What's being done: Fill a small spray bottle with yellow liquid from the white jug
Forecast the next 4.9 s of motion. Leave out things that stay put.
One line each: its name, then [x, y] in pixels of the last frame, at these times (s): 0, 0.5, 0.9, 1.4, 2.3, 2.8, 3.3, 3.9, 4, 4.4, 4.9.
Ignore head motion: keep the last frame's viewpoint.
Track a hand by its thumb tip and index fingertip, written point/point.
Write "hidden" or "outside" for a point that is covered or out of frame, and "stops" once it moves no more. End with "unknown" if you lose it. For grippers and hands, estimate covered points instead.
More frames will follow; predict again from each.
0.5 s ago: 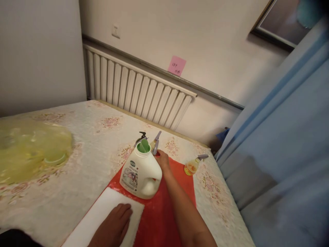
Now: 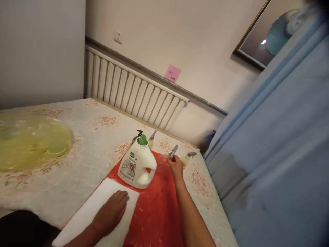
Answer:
clear empty spray bottle body: [163, 163] [161, 203] [145, 227] [138, 216] [126, 201] [126, 200] [125, 202] stops
grey trigger spray head with tube: [173, 152] [185, 188] [176, 203] [169, 201] [154, 184] [156, 184] [156, 184] [155, 185] stops
left hand: [124, 203]/[130, 199] [132, 200]/[133, 196] [132, 218]/[144, 208] [130, 209]/[139, 200] [122, 187]/[134, 192] [116, 195]/[134, 188] [118, 192]/[134, 189] [115, 199]/[133, 195] [114, 199]/[133, 195] [113, 195]/[131, 197] [115, 190]/[130, 198]
right hand: [168, 157]/[169, 156] [176, 194]/[176, 188] [164, 215]/[164, 206] [160, 205]/[163, 198] [147, 192]/[154, 183] stops

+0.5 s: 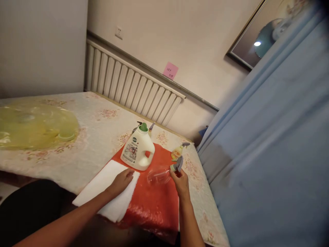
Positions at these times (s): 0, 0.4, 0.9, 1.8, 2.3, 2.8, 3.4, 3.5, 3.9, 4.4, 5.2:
clear empty spray bottle body: [158, 176] [146, 190] [140, 183] [130, 173] [130, 172] [129, 173] [130, 176] stops
grey trigger spray head with tube: [178, 165] [170, 174] [165, 173] [153, 160] [155, 160] [154, 160] [154, 161] stops
left hand: [134, 176]/[135, 173] [136, 183]/[144, 178] [133, 178]/[140, 174] [126, 164]/[136, 168] [123, 167]/[137, 165] [124, 165]/[136, 165] [122, 170]/[135, 170] [121, 170]/[135, 170] [119, 168]/[133, 172] [121, 165]/[133, 173] unknown
right hand: [170, 169]/[170, 167] [160, 182]/[161, 178] [157, 175]/[160, 172] [147, 166]/[153, 161] [148, 165]/[154, 160] [149, 165]/[155, 160] [148, 166]/[153, 162] stops

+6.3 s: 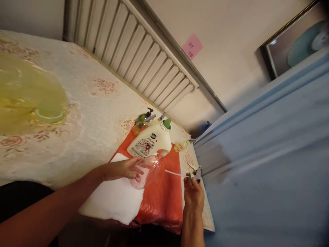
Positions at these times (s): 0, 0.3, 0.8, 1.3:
grey trigger spray head with tube: [196, 174] [176, 175] [165, 173] [161, 172]
right hand: [193, 177]/[195, 174] [175, 179]/[176, 173] [163, 176]/[162, 173] [162, 173]/[164, 168]

